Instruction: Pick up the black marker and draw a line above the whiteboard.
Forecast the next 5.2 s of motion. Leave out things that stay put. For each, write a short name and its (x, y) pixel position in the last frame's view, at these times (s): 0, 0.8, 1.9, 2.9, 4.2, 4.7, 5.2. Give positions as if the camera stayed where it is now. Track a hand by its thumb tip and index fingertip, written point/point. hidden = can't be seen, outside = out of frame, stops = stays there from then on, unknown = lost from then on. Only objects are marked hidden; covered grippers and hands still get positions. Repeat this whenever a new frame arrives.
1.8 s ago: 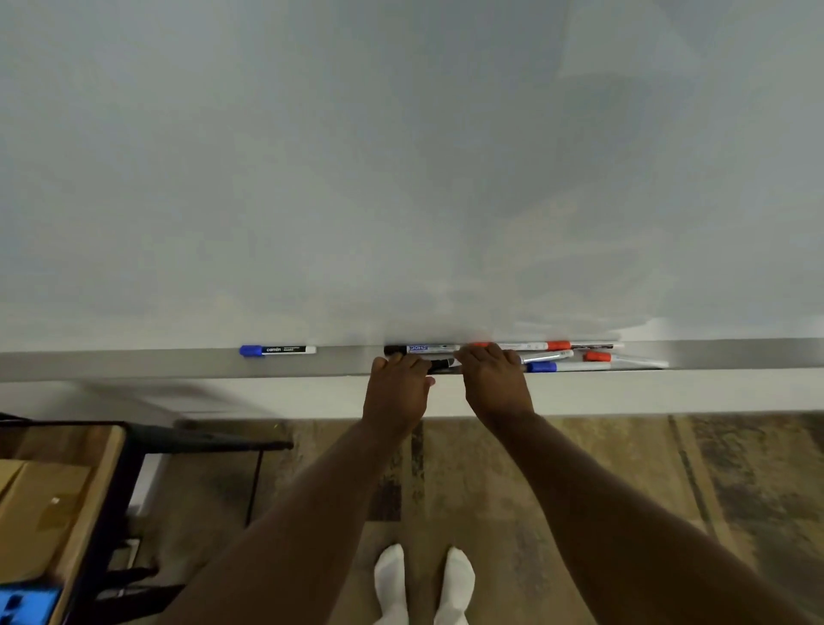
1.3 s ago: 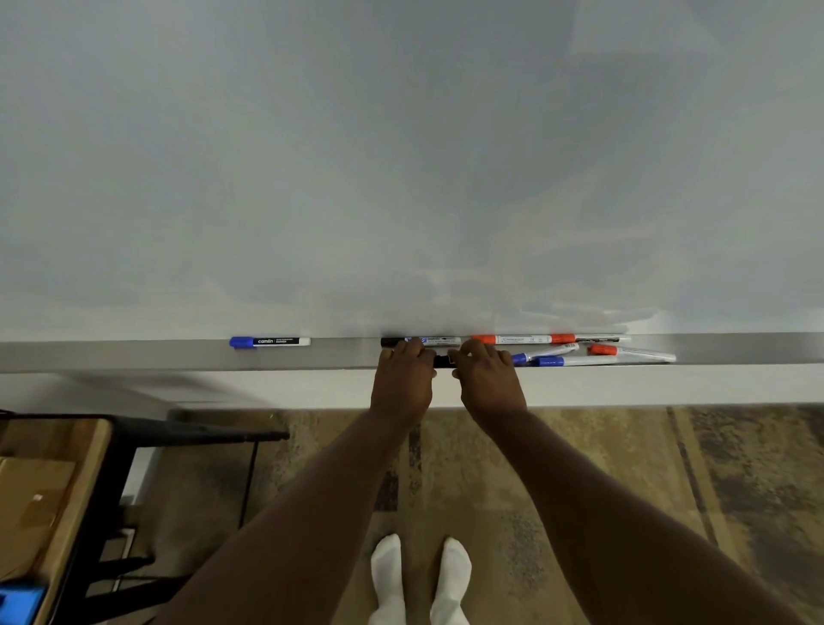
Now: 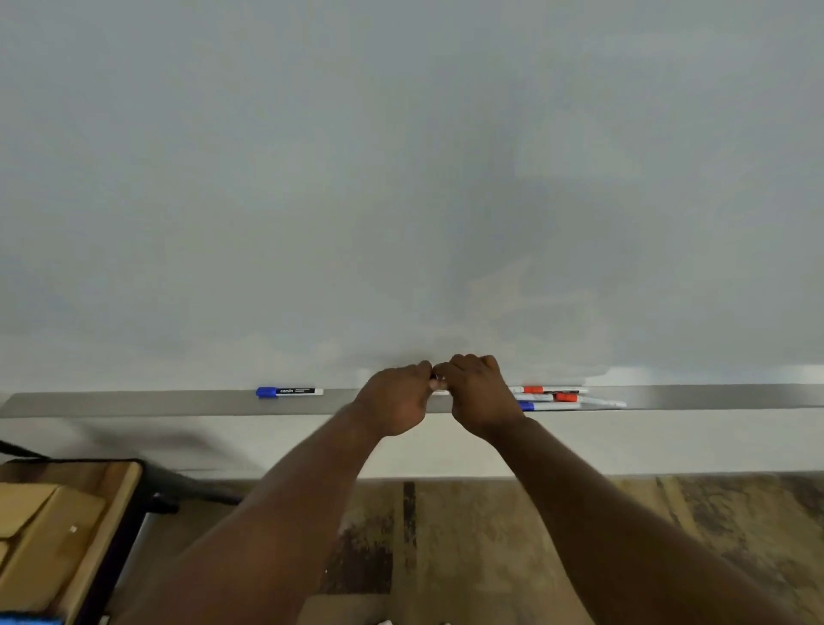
black marker with plain white barrel: (439, 379) (482, 211) outside outside outside outside outside
left hand: (430, 382)/(422, 382) (426, 212)/(401, 219) outside outside outside outside outside
right hand: (460, 390)/(439, 380) (476, 212)/(468, 196) outside outside outside outside outside

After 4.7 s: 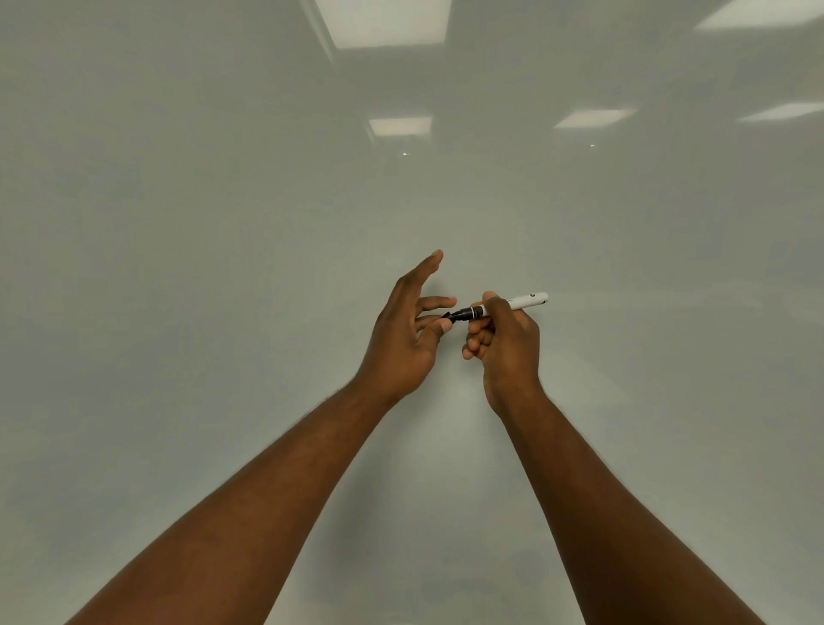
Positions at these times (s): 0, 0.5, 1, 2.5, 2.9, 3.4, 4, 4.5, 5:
black marker with plain white barrel: (496, 307) (479, 321) (472, 325) (313, 425) (162, 565) outside outside outside outside
left hand: (442, 324)/(436, 259) (432, 332)/(431, 272) (435, 329)/(423, 284) (257, 491)/(258, 479) outside outside unknown
right hand: (488, 298)/(471, 311) (469, 314)/(455, 326) (457, 323)/(447, 334) (322, 426)/(336, 416) (122, 590)/(134, 599) outside outside outside outside

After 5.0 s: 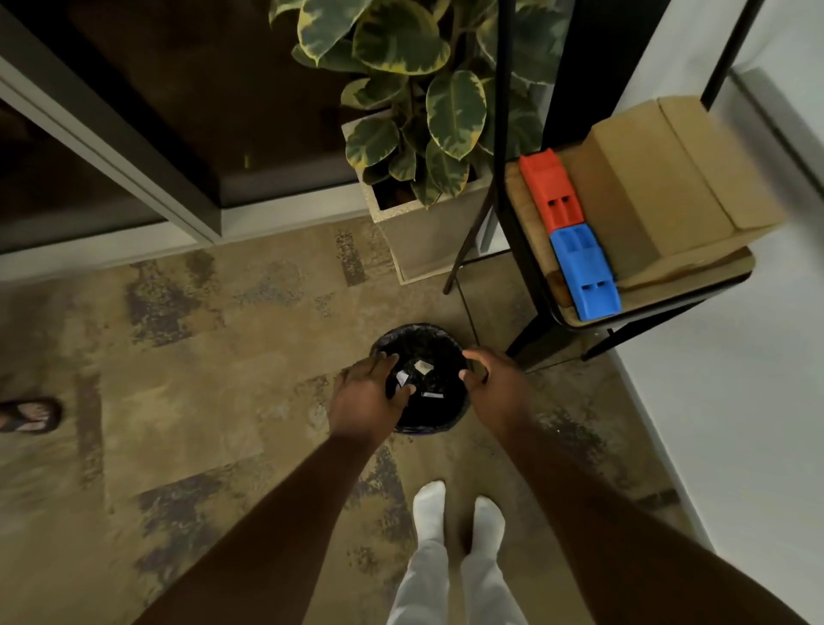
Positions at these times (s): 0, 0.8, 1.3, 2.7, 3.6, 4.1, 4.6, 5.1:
left hand: (409, 385)/(392, 353) (595, 432)/(542, 319) outside outside outside outside unknown
right hand: (465, 370)/(468, 351) (623, 427)/(701, 364) outside outside outside outside unknown

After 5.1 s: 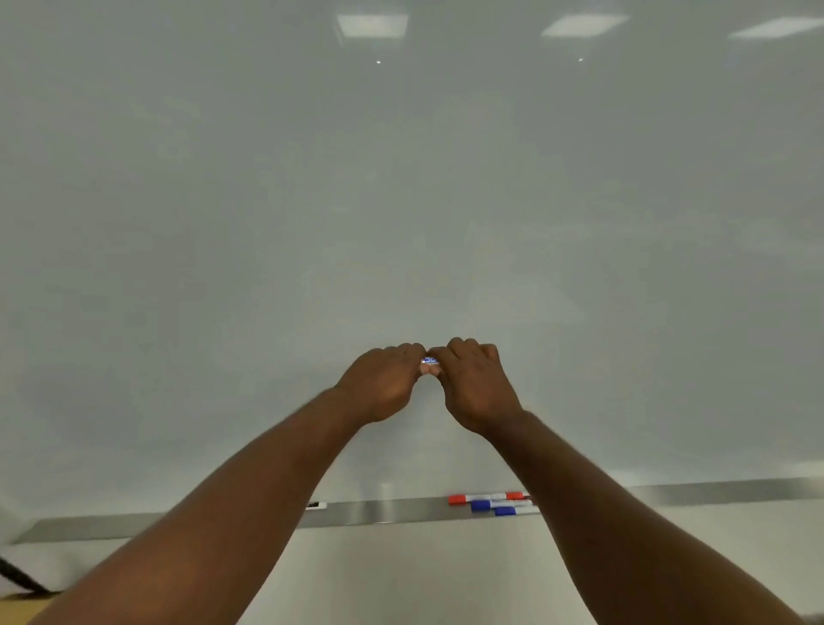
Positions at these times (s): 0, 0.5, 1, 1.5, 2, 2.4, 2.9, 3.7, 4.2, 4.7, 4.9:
black marker with blue-lettered label: (429, 362) (412, 320) (422, 300) (434, 291) (472, 238) (465, 210) (468, 191) (463, 212) (455, 204) (467, 223) (455, 244)
left hand: (420, 367)/(417, 366) (401, 322)/(395, 315) (414, 300)/(401, 298) (435, 292)/(391, 304) (377, 223)/(387, 209) (395, 174)/(368, 141) (366, 173)/(379, 125) (396, 172)/(383, 121) (396, 172)/(383, 122) (396, 171)/(384, 120) (385, 171)/(384, 121)
right hand: (443, 370)/(431, 358) (429, 327)/(413, 319) (443, 309)/(426, 301) (455, 297)/(439, 290) (482, 251)/(471, 217) (484, 236)/(462, 190) (481, 220)/(463, 180) (447, 197)/(451, 180) (442, 193)/(451, 178) (454, 215)/(458, 203) (441, 235)/(441, 225)

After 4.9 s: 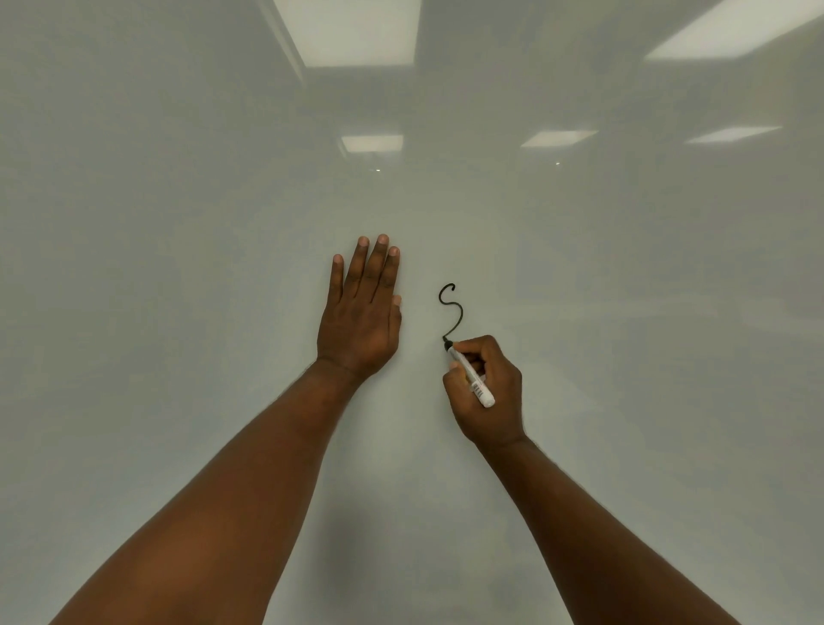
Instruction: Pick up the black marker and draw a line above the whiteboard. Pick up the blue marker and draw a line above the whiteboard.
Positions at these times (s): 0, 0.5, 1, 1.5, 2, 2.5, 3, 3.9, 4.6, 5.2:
black marker with blue-lettered label: (469, 372) (509, 368) (504, 369) (486, 340) (488, 346) (472, 357) (461, 370) (422, 402) (352, 518) outside
left hand: (388, 297)/(387, 248) (359, 305)/(384, 248) (360, 279)/(376, 250) (392, 320)/(407, 284) (406, 348)/(424, 312) (423, 365)/(439, 336) (412, 376)/(425, 359) (378, 413)/(387, 416) (308, 547)/(307, 533) outside
right hand: (454, 367)/(453, 355) (498, 361)/(500, 346) (491, 362)/(495, 345) (480, 341)/(471, 333) (481, 347)/(472, 343) (476, 354)/(465, 357) (461, 369)/(450, 367) (423, 405)/(417, 404) (386, 518)/(391, 501) outside

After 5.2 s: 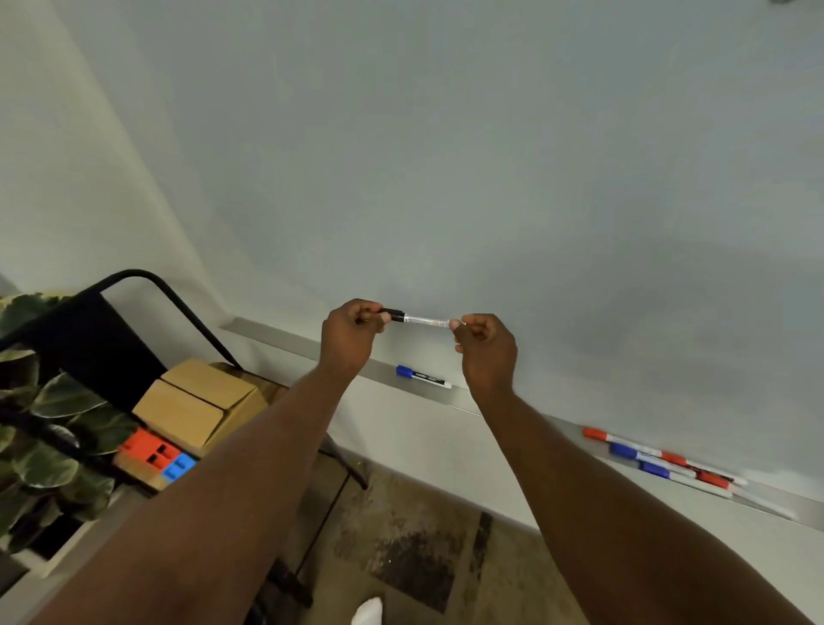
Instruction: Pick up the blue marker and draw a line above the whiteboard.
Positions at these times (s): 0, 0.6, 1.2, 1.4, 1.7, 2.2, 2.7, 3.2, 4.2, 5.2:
black marker with blue-lettered label: (421, 321) (353, 344) (352, 371) (350, 372) (351, 368) (346, 364) (346, 364) (346, 364) (346, 364) hidden
blue marker with black label: (424, 376) (424, 376) (424, 376) (424, 376) (424, 376) (416, 373) (425, 380) (440, 380) (656, 306) outside
left hand: (384, 321)/(381, 315) (316, 331)/(317, 329) (315, 358)/(325, 350) (314, 359)/(322, 356) (324, 357)/(331, 352) (382, 363)/(386, 358) (391, 371)/(399, 369) (425, 377)/(419, 373) (632, 314)/(619, 322) (697, 3)/outside
right hand: (453, 323)/(460, 327) (372, 341)/(376, 337) (374, 373)/(371, 374) (372, 375)/(368, 371) (381, 371)/(379, 365) (426, 375)/(424, 371) (446, 390)/(448, 381) (453, 385)/(460, 382) (654, 295)/(634, 319) outside

